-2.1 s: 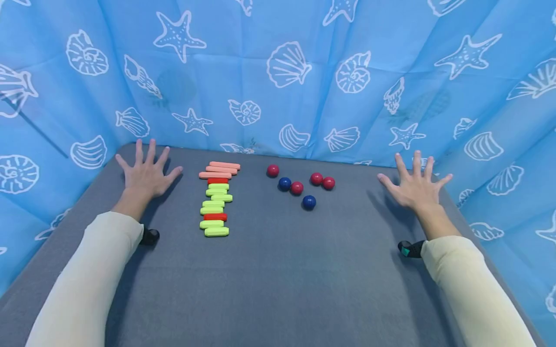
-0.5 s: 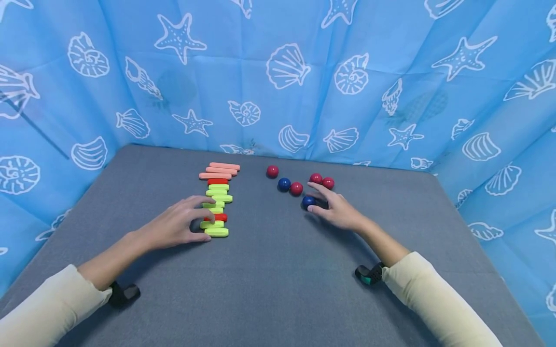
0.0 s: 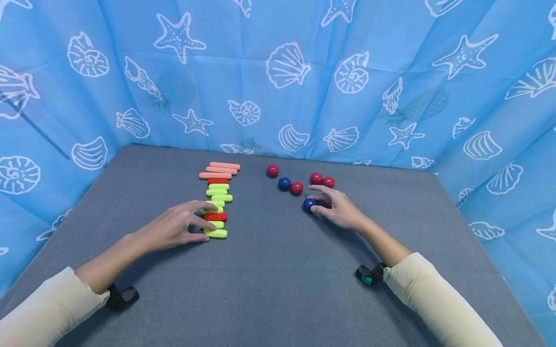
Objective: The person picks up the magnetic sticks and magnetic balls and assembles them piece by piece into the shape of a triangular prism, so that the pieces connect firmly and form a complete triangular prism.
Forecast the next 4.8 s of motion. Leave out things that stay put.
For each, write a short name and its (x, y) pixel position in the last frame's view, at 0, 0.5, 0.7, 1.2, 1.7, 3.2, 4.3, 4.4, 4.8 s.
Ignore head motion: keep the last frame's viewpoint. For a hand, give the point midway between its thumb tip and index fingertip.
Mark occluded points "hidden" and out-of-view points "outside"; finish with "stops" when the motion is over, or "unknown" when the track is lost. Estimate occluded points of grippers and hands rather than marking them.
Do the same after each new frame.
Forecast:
blue magnetic ball: (309, 204) (309, 211) (307, 215) (302, 222) (303, 223) (304, 222) (304, 223) (304, 224) (308, 231)
neon green magnetic stick: (215, 233) (232, 230) (251, 222) (282, 218) (286, 220) (286, 218) (288, 217) (289, 217) (297, 217)
red magnetic ball: (273, 171) (273, 171) (273, 171) (273, 171) (273, 171) (270, 179) (271, 210) (272, 210) (287, 204)
left hand: (217, 236) (234, 233) (252, 225) (283, 218) (287, 220) (278, 175) (280, 208) (281, 207) (264, 206)
right hand: (316, 199) (315, 207) (313, 211) (308, 218) (308, 219) (308, 219) (308, 218) (308, 219) (310, 224)

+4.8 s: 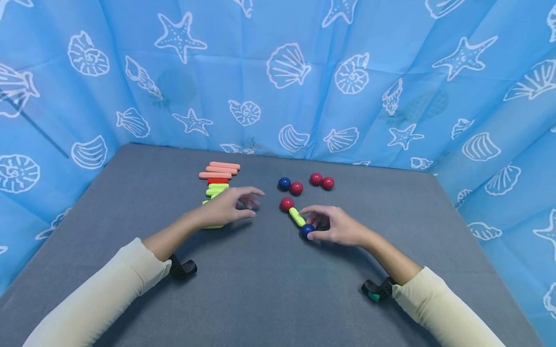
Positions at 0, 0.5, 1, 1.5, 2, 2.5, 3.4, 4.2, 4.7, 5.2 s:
neon green magnetic stick: (213, 227) (215, 224) (213, 227) (261, 224) (287, 228) stops
neon green magnetic stick: (211, 210) (211, 210) (211, 210) (211, 210) (211, 210) (211, 211) (212, 211) (256, 203) (285, 206) (286, 210)
left hand: (264, 205) (221, 221) (217, 225) (263, 220) (291, 221) (256, 215) (212, 209) (256, 200) (287, 204) (285, 188)

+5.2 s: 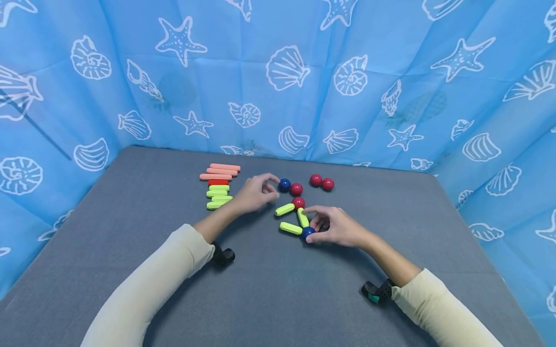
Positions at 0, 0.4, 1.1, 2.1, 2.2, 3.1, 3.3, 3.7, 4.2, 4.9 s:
blue magnetic ball: (284, 185) (284, 184) (266, 205) (272, 221) stops
red magnetic stick: (216, 219) (216, 219) (216, 219) (216, 219) (216, 219) (220, 219) (220, 219) (221, 219) (237, 211) (294, 192)
left hand: (285, 189) (291, 179) (275, 198) (282, 214) (282, 214) (277, 215) (262, 208) (227, 215) (244, 209) (302, 194)

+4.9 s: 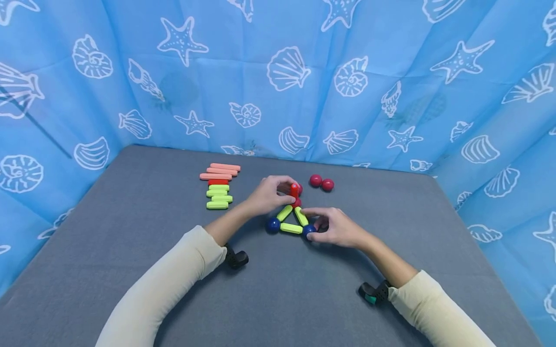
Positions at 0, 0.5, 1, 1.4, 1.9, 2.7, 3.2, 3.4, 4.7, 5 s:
neon green magnetic stick: (217, 205) (217, 205) (218, 205) (219, 205) (249, 207) (274, 216) stops
red magnetic ball: (328, 184) (328, 184) (328, 184) (328, 184) (328, 184) (328, 184) (328, 184) (328, 184) (300, 183) (300, 182)
left hand: (302, 194) (301, 193) (238, 198) (222, 205) (254, 206) (282, 219) (278, 224) stops
right hand: (309, 224) (310, 224) (310, 224) (309, 224) (309, 224) (309, 224) (322, 194) (332, 180) (307, 178) (323, 167)

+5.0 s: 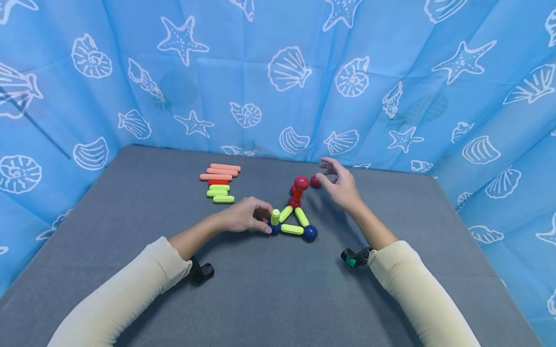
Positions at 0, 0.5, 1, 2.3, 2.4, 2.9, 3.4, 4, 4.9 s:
red magnetic ball: (315, 181) (316, 181) (320, 170) (276, 209) stops
long salmon pink magnetic stick: (216, 176) (216, 176) (216, 176) (216, 176) (216, 176) (216, 176) (216, 177) (218, 176) (267, 188)
left hand: (278, 227) (278, 227) (278, 226) (280, 224) (280, 224) (272, 215) (214, 171) (212, 171) (266, 170)
right hand: (323, 167) (321, 177) (326, 164) (298, 214) (303, 218) (308, 226) stops

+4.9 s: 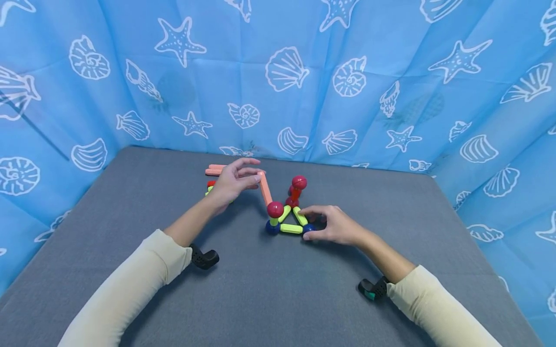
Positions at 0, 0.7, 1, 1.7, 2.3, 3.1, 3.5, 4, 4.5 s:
long salmon pink magnetic stick: (265, 188) (280, 194) (286, 198) (289, 202) stops
neon green magnetic stick: (221, 200) (221, 200) (221, 200) (222, 199) (223, 199) (246, 187) (268, 185) (284, 189) (289, 193)
left hand: (265, 170) (286, 182) (294, 184) (275, 183) (227, 198) (247, 191) (266, 185) (283, 190) (288, 188)

